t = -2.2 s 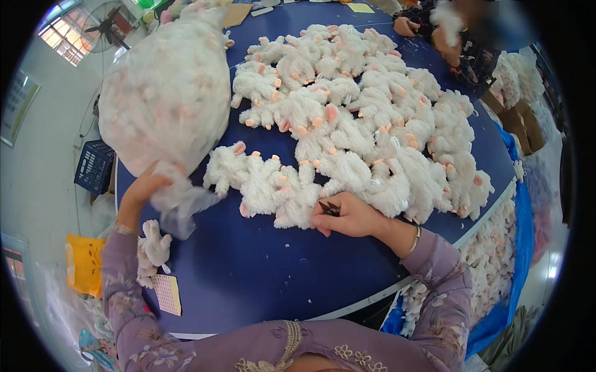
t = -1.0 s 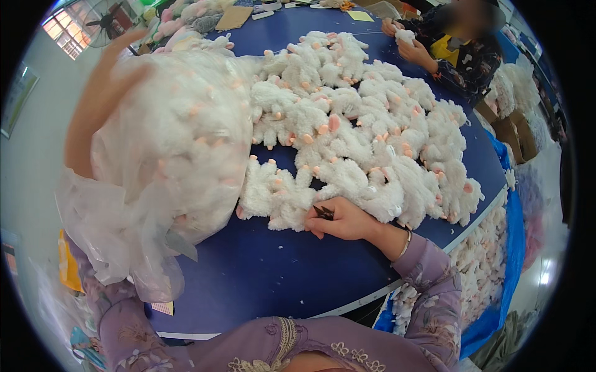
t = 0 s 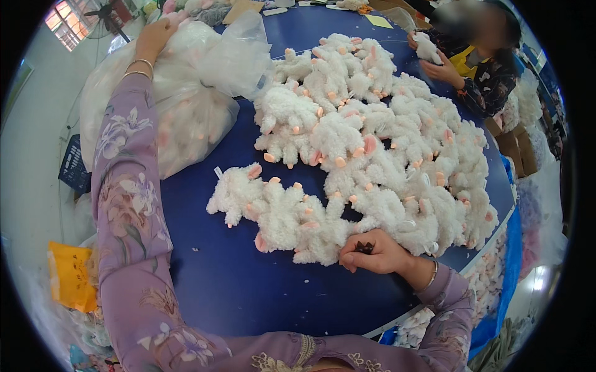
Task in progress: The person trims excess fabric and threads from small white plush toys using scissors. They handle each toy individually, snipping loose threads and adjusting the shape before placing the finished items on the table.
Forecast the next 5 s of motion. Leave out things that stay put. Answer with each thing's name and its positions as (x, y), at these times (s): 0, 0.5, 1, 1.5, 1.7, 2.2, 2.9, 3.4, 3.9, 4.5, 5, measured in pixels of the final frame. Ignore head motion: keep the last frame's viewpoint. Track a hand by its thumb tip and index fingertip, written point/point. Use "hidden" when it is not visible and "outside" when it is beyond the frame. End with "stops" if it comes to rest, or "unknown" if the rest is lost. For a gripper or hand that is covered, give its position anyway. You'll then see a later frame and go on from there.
clear plastic bag of plush toys: (168, 102) (162, 96) (162, 82) (217, 55) (242, 53) (215, 74) (145, 136) stops
black thread snips with pink strap: (364, 247) (339, 207) (207, 45) (194, 107) (190, 146) (221, 172) hidden hidden (437, 267) (482, 209) (462, 264)
white plush lamb toy: (478, 219) (478, 219) (478, 219) (478, 219) (478, 219) (478, 219) (478, 219) (478, 219) (478, 219) (464, 196) (426, 292)
white plush lamb toy: (321, 234) (321, 234) (321, 234) (321, 234) (321, 234) (321, 234) (311, 210) (303, 192) (316, 238) stops
white plush lamb toy: (279, 216) (279, 216) (279, 216) (279, 216) (279, 216) (279, 216) (279, 216) (260, 192) (315, 191) (297, 189) (297, 189)
left hand: (176, 26)/(166, 29) (92, 128)/(91, 133) (117, 89)/(128, 94) (157, 49)/(165, 56) (170, 42)/(176, 47) (123, 101)/(121, 108) (88, 140)/(87, 142) (237, 206)/(219, 177) (310, 249)/(295, 220) (329, 302)/(336, 294) (406, 326)/(415, 295)
right hand: (346, 259)/(344, 263) (287, 209)/(279, 163) (204, 69)/(216, 54) (206, 121)/(214, 113) (200, 156)/(208, 147) (227, 181)/(227, 164) (238, 282)/(231, 257) (302, 219)/(304, 215) (430, 265)/(442, 254) (474, 210)/(485, 205) (417, 321)/(443, 291)

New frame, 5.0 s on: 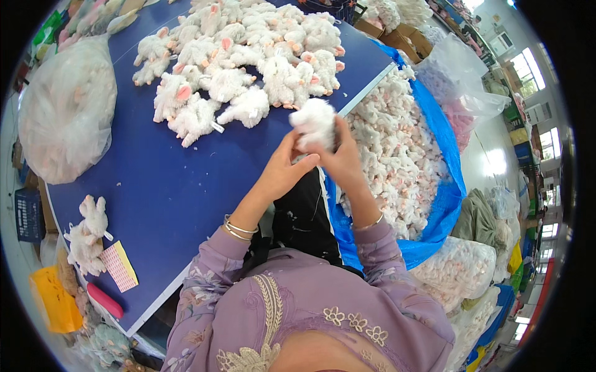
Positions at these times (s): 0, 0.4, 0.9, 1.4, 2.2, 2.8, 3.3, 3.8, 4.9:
black thread snips with pink strap: (343, 100) (329, 146) (315, 125) (323, 126) (336, 121) (331, 121) (312, 106) (285, 142) (310, 149)
white plush lamb toy: (313, 125) (285, 139) (277, 139) (274, 147) (293, 131) (263, 126) (258, 136) (252, 142) (257, 143)
left hand: (310, 154)/(302, 129) (286, 156)/(292, 147) (269, 147)/(275, 140) (241, 125)/(248, 134) (216, 125)/(224, 137) (257, 139)/(263, 131) (251, 133)/(257, 124) (243, 130)/(251, 125) (245, 130)/(252, 126)
right hand: (314, 143)/(326, 114) (311, 150)/(311, 141) (293, 132)/(290, 125) (303, 128)/(299, 132) (315, 119)/(310, 119) (338, 97)/(320, 105) (288, 110)/(289, 106) (263, 156)/(267, 144) (284, 148)/(285, 144)

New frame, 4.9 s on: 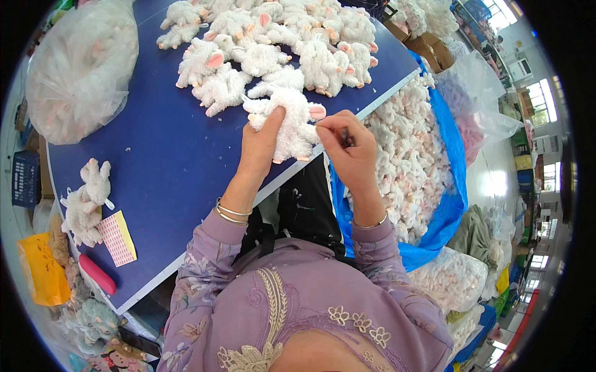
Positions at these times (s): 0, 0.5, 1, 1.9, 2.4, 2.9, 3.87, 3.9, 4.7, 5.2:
black thread snips with pink strap: (346, 138) (313, 137) (339, 119) (309, 131) (320, 127) (330, 124) (336, 68) (336, 68) (338, 103) (321, 118)
white plush lamb toy: (287, 124) (283, 123) (286, 127) (285, 127) (286, 128) (301, 137) hidden hidden hidden hidden
white plush lamb toy: (279, 81) (279, 81) (279, 81) (279, 81) (279, 81) (279, 81) (290, 112) (290, 112) (280, 114) (271, 113)
left hand: (279, 108)/(284, 105) (282, 111)/(284, 109) (280, 110)/(282, 109) (279, 113)/(278, 106) (281, 115)/(280, 107) (296, 122)/(293, 111) (282, 110)/(277, 92) (289, 117)/(287, 100) (259, 101)/(267, 97) (251, 99)/(261, 99)
right hand: (320, 132)/(321, 128) (301, 135)/(303, 130) (319, 126)/(316, 130) (306, 135)/(314, 135) (313, 126)/(317, 131) (313, 132)/(308, 128) (316, 78)/(309, 79) (316, 77)/(308, 76) (316, 103)/(314, 110) (301, 115)/(304, 114)

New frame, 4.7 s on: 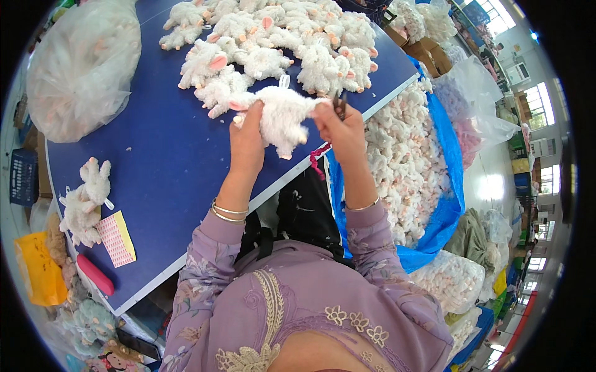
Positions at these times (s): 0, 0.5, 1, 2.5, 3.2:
black thread snips with pink strap: (339, 107) (322, 122) (326, 110) (306, 122) (305, 116)
white plush lamb toy: (222, 91) (222, 91) (222, 91) (236, 92) (263, 133)
left hand: (261, 103)/(269, 100) (254, 101)/(263, 102) (240, 97)/(265, 100) (233, 112)/(224, 103) (247, 106)/(245, 125)
right hand: (318, 107)/(315, 113) (303, 118)/(306, 117) (305, 109)/(304, 109) (290, 126)/(289, 130) (278, 129)/(284, 108)

